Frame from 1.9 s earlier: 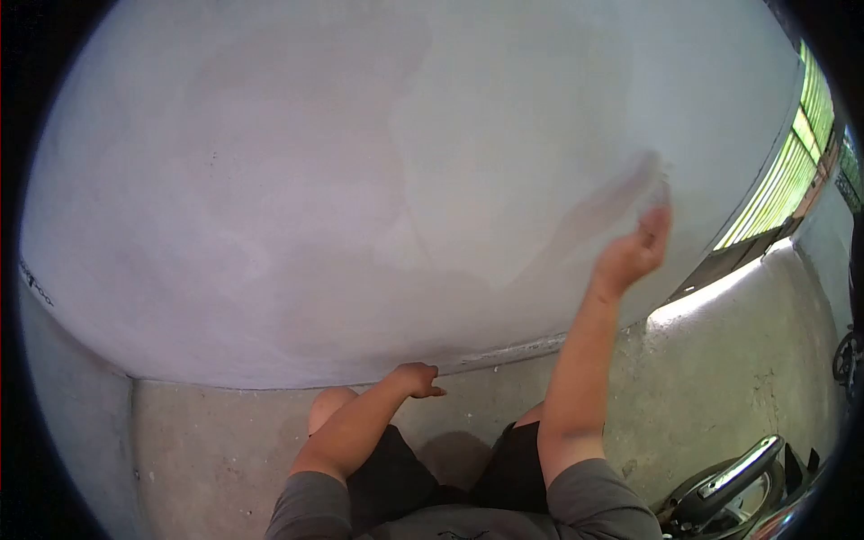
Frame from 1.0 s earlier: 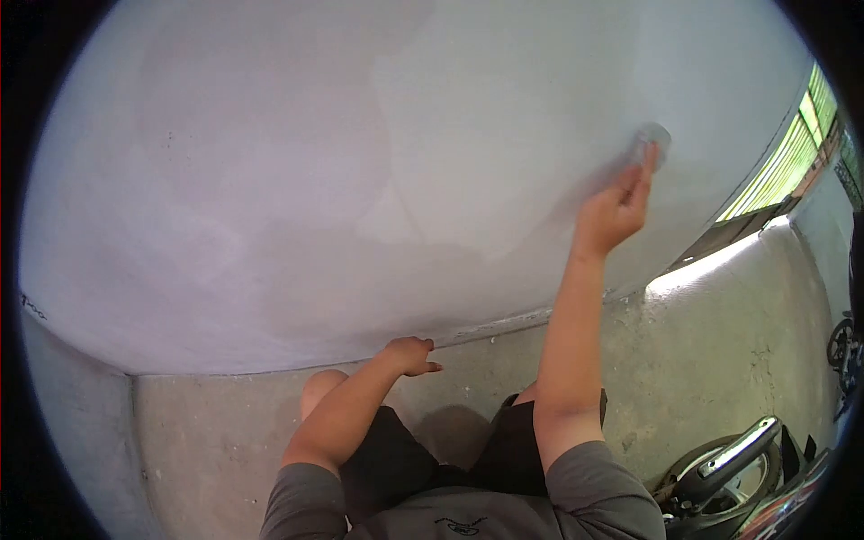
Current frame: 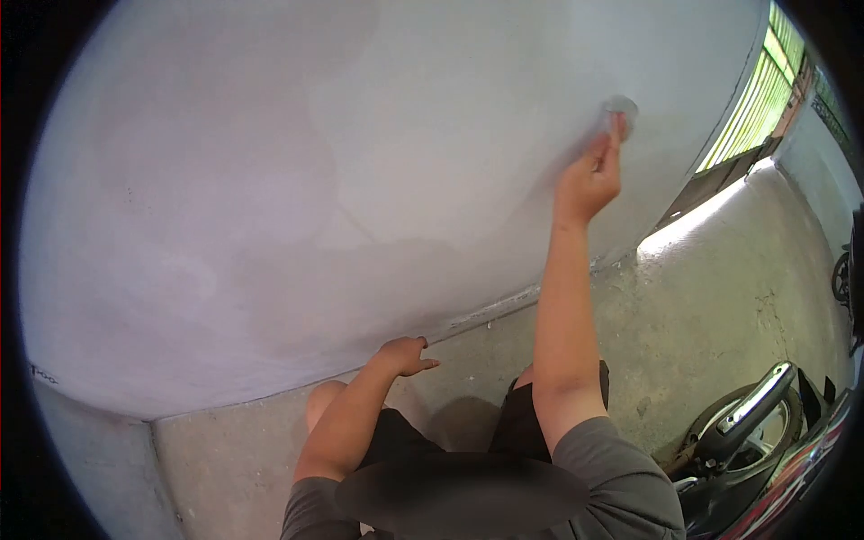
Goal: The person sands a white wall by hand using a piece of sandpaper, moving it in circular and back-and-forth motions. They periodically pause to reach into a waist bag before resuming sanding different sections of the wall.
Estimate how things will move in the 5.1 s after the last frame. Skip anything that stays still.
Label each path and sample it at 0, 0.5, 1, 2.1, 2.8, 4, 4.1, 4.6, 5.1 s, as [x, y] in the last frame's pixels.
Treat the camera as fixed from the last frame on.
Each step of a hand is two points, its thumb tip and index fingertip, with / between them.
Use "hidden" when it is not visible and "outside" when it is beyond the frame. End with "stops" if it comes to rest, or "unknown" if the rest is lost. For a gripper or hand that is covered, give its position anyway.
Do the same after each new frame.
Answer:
round grey sandpaper disc: [618, 117] [426, 138] [629, 122] [487, 111] [581, 83] [628, 120] [644, 125] [540, 111] [600, 128]
right hand: [603, 133]/[613, 113] [413, 182]/[403, 149] [611, 135]/[622, 117] [466, 156]/[466, 118] [569, 116]/[586, 99] [667, 151]/[649, 118] [673, 153]/[659, 120] [521, 137]/[535, 100] [583, 140]/[600, 118]

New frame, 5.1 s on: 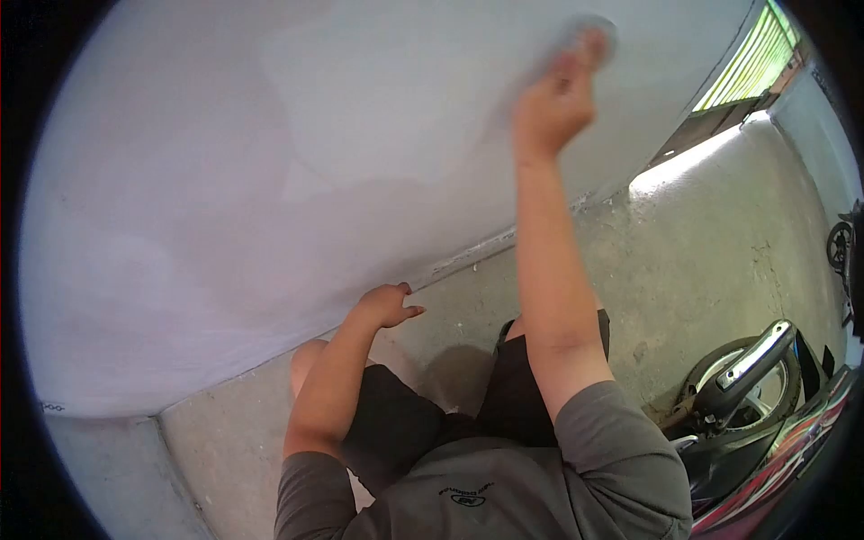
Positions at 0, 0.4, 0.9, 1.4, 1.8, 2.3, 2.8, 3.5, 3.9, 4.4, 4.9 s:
round grey sandpaper disc: [589, 42] [564, 34] [420, 66] [602, 53] [440, 62] [614, 83] [481, 43] [388, 69] [620, 50] outside hidden
right hand: [568, 55]/[588, 31] [534, 45]/[555, 13] [389, 112]/[400, 61] [582, 62]/[597, 43] [404, 113]/[412, 63] [597, 83]/[611, 69] [452, 79]/[465, 39] [378, 112]/[379, 61] [606, 50]/[610, 35] [368, 15]/outside unknown

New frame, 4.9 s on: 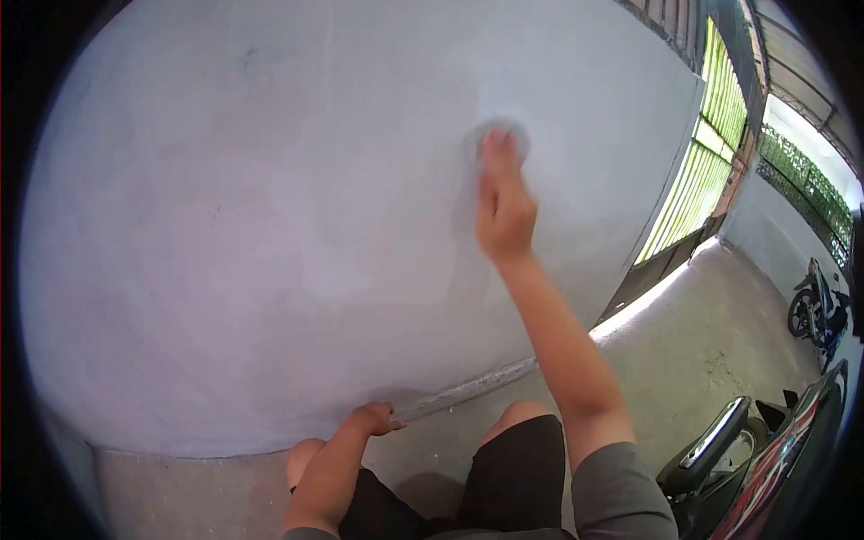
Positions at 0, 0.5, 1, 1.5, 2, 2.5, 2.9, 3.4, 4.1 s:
round grey sandpaper disc: [498, 143] [366, 114] outside outside outside [122, 35] outside outside [411, 218]
right hand: [488, 174]/[489, 139] [373, 158]/[349, 136] [445, 2]/outside outside outside unknown

